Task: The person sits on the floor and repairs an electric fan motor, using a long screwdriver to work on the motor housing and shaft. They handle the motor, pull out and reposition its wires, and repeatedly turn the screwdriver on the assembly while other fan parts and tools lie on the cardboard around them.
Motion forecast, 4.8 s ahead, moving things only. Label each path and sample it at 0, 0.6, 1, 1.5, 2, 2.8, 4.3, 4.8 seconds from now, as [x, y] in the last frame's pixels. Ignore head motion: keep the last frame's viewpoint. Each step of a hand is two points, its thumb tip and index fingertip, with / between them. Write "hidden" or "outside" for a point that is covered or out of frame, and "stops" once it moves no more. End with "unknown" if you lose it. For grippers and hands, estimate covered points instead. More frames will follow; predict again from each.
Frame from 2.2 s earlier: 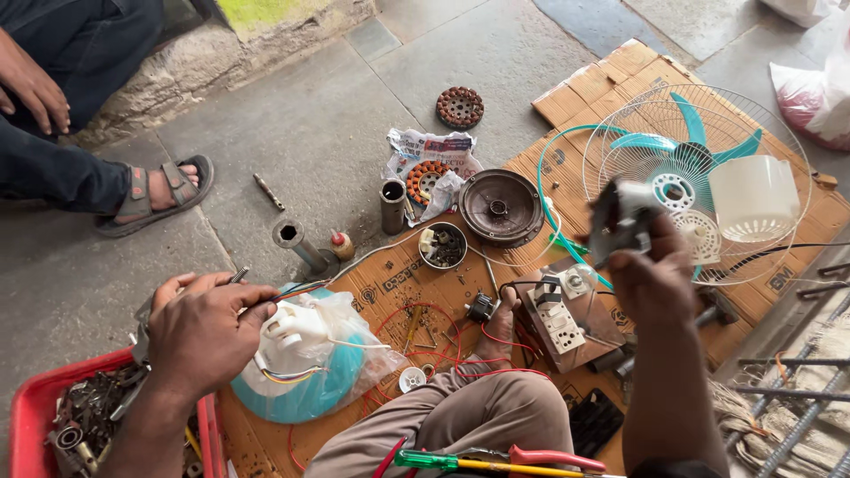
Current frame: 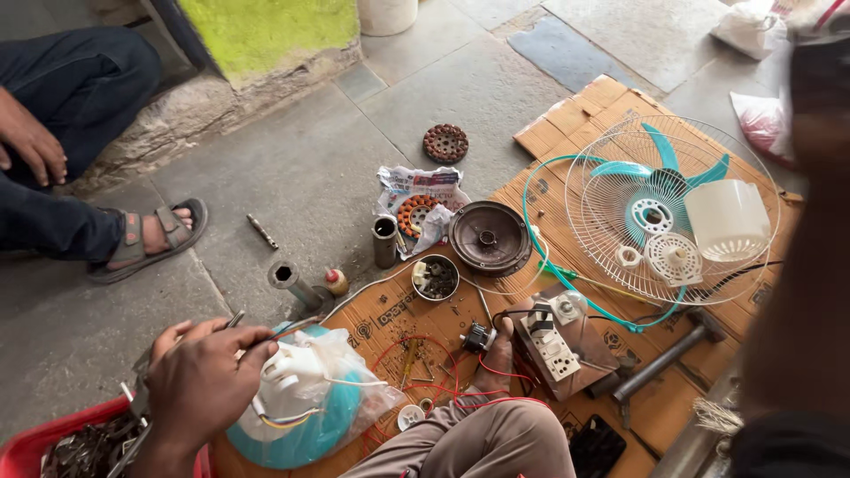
fan motor body with shaft and coloured wires: [146, 369] [151, 393] [158, 383] [167, 385] stops
grey metal motor end cover: hidden [416, 285] [344, 300] [336, 303] [337, 298] [344, 295] [331, 296] [319, 310]
left hand: [274, 344]/[271, 335] [277, 343]/[274, 332] [278, 334]/[277, 326] [285, 339]/[284, 329] [287, 340]/[286, 332] [288, 342]/[287, 332] [291, 340]/[289, 332] [298, 351]/[298, 340]
right hand: [845, 55]/outside [420, 328]/[410, 253] [344, 354]/[347, 262] [333, 359]/[345, 257] [341, 358]/[351, 250] [369, 348]/[368, 254] [354, 268]/[318, 291] [331, 287]/[310, 292]

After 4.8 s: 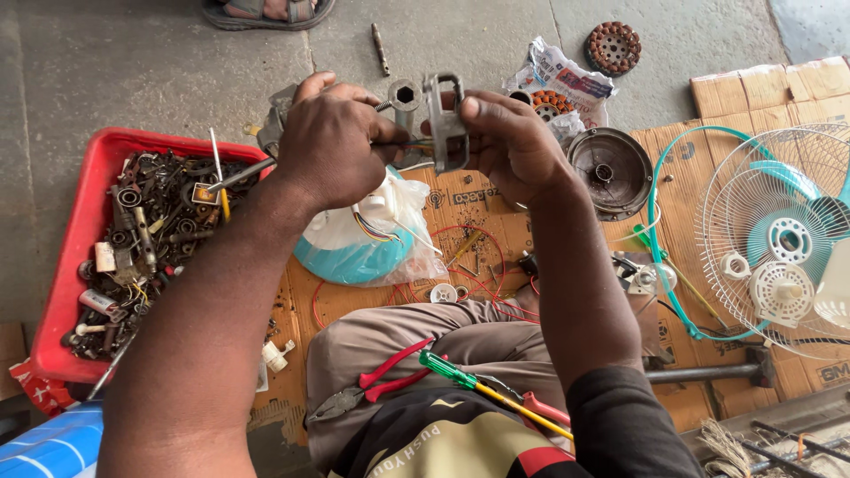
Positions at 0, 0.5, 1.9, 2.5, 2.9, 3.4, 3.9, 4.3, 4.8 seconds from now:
fan motor body with shaft and coloured wires: [279, 122] [277, 121] [272, 117] [323, 123] [331, 122] [291, 137] [305, 144] [303, 137] [311, 131]
grey metal motor end cover: [445, 122] [431, 135] [419, 148] [384, 124] [379, 125] [347, 141] [343, 149] [343, 151] [337, 142]
left hand: [401, 154]/[405, 144] [387, 155]/[403, 151] [390, 162]/[395, 132] [346, 82]/[326, 94] [333, 76]/[317, 93] [269, 61]/[285, 39] [256, 47]/[310, 90] [317, 75]/[309, 93] [301, 60]/[302, 96]
right hand: [475, 101]/[442, 101] [455, 102]/[428, 116] [441, 102]/[402, 130] [405, 93]/[389, 103] [406, 84]/[374, 111] [365, 113]/[354, 118] [360, 124]/[344, 140] [355, 128]/[343, 145] [340, 132]/[338, 132]

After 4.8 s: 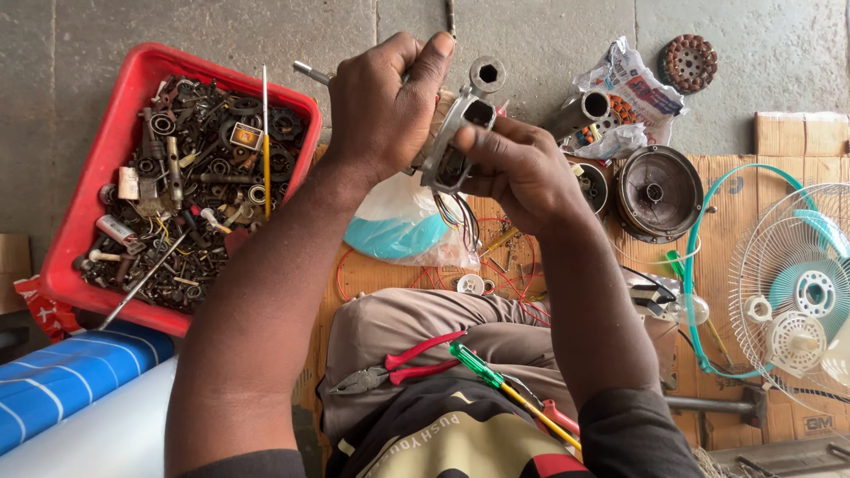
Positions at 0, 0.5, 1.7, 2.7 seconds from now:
fan motor body with shaft and coloured wires: [432, 122] [418, 117] [410, 135] [392, 86]
grey metal motor end cover: [457, 139] [442, 132] [434, 160] [416, 116]
left hand: [448, 44]/[428, 81] [428, 22]/[435, 75] [464, 218]/[405, 83] [439, 149]/[370, 31]
right hand: [470, 132]/[454, 127] [450, 128]/[438, 125] [486, 123]/[433, 145] [462, 19]/[409, 22]

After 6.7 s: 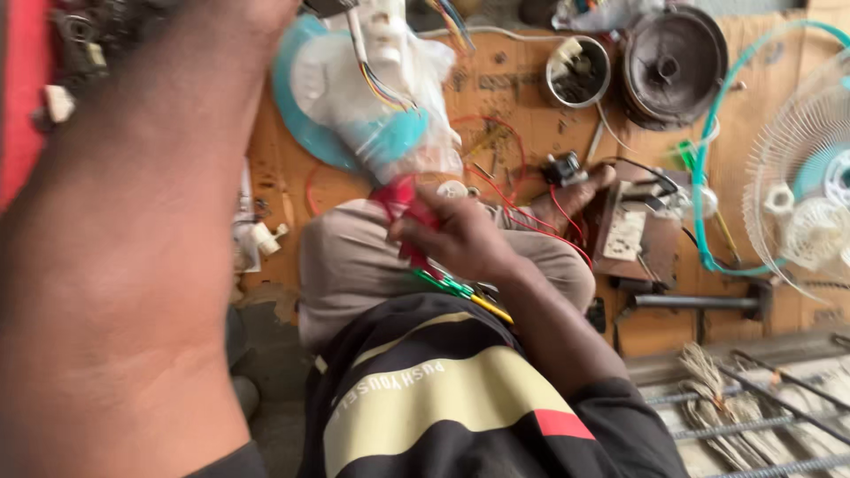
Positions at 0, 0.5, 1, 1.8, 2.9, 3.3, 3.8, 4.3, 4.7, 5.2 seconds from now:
red-handled pliers: [405, 206] [342, 259] stops
right hand: [395, 226]/[386, 204] [423, 219]/[415, 208] [478, 127]/[484, 125] outside outside outside outside outside outside outside

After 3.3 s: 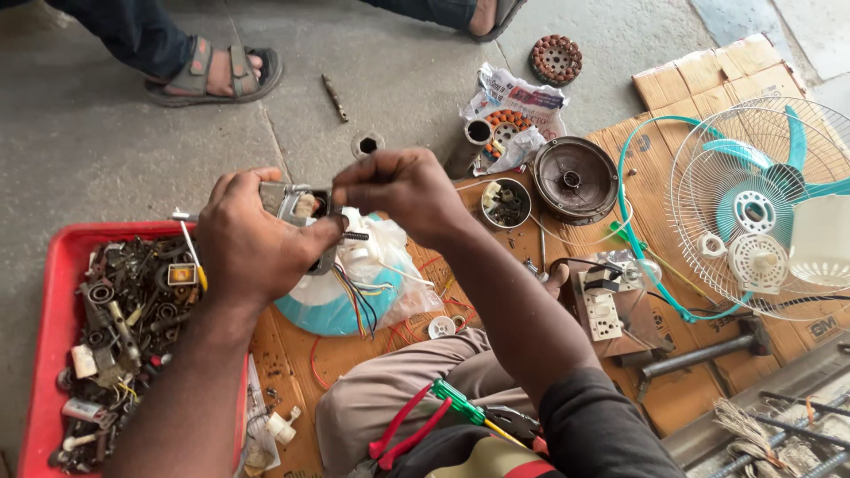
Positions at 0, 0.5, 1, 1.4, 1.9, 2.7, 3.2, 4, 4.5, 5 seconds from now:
fan motor body with shaft and coloured wires: [282, 212] [275, 211] [272, 216] [269, 214] [264, 213] [265, 215] [265, 214] [265, 214] [265, 215] [274, 211]
grey metal motor end cover: [313, 219] [304, 221] [301, 223] [296, 222] [289, 221] [291, 223] [291, 222] [292, 220] [292, 223] [299, 220]
long thin metal screw: [332, 197] [284, 189] [285, 194] [281, 195] [276, 195] [273, 196] hidden hidden hidden hidden
left hand: [329, 220]/[272, 174] [321, 218]/[268, 174] [318, 220]/[267, 180] [315, 214]/[263, 182] [311, 214]/[262, 183] [317, 219]/[262, 186] [313, 218]/[262, 184] [318, 219]/[261, 182] [322, 221]/[261, 183] [329, 218]/[265, 180]
right hand: [337, 199]/[334, 187] [322, 203]/[318, 192] [313, 202]/[313, 187] [298, 193]/[320, 201] [288, 190]/[315, 200] [292, 189]/[315, 205] [285, 190]/[315, 195] [285, 187]/[317, 199] [283, 187]/[312, 198] [291, 187]/[314, 194]

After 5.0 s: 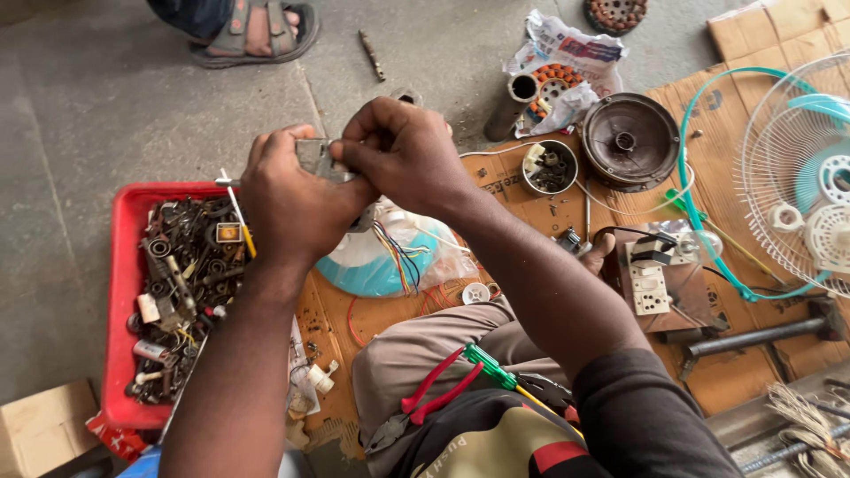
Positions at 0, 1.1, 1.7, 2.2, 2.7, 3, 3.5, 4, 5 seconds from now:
fan motor body with shaft and coloured wires: [316, 162] [320, 158] [350, 133] [345, 135] [341, 130] [358, 126] [358, 122] [356, 116] [361, 121]
grey metal motor end cover: [340, 173] [355, 186] [379, 134] [373, 134] [370, 130] [383, 121] stops
long thin metal screw: hidden hidden [452, 161] [421, 175] hidden hidden hidden hidden hidden
left hand: [369, 171]/[307, 130] [339, 168]/[318, 171] [397, 118]/[329, 107] [394, 118]/[323, 111] [395, 114]/[320, 115] [406, 105]/[325, 113] stops
right hand: [333, 136]/[355, 146] [526, 251]/[526, 246] [467, 169]/[477, 138] [431, 180]/[432, 175] [412, 195]/[412, 187] [420, 180]/[417, 171] [416, 170]/[415, 164] [418, 164]/[417, 158] [418, 182]/[418, 164]

